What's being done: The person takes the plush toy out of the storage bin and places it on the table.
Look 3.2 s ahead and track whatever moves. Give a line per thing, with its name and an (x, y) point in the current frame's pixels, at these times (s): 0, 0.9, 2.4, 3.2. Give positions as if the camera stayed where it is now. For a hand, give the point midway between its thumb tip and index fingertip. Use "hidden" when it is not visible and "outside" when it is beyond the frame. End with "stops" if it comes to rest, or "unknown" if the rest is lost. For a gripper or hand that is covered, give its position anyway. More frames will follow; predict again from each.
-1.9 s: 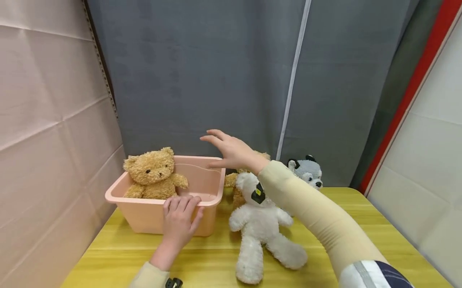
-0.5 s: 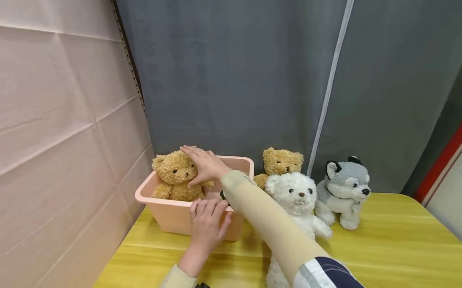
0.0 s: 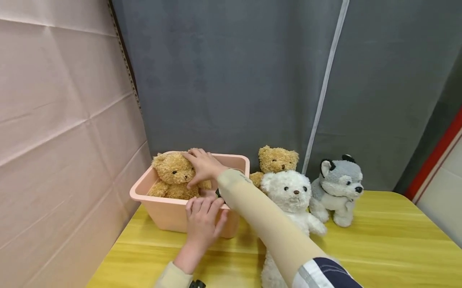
brown teddy bear: (178, 181) (182, 183) (188, 183) (192, 171)
right hand: (182, 170) (182, 172) (183, 168) (189, 150)

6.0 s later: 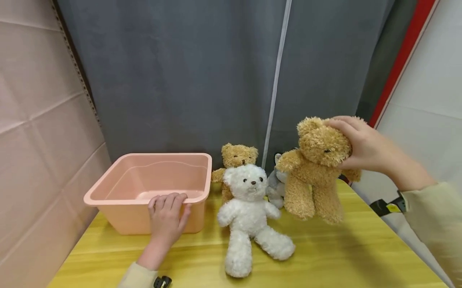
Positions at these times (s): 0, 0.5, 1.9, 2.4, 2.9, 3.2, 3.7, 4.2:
brown teddy bear: (319, 168) (322, 206) (301, 216) (302, 216) (310, 232) stops
right hand: (331, 147) (328, 185) (304, 197) (307, 196) (314, 203) (314, 201) (314, 200) (318, 200)

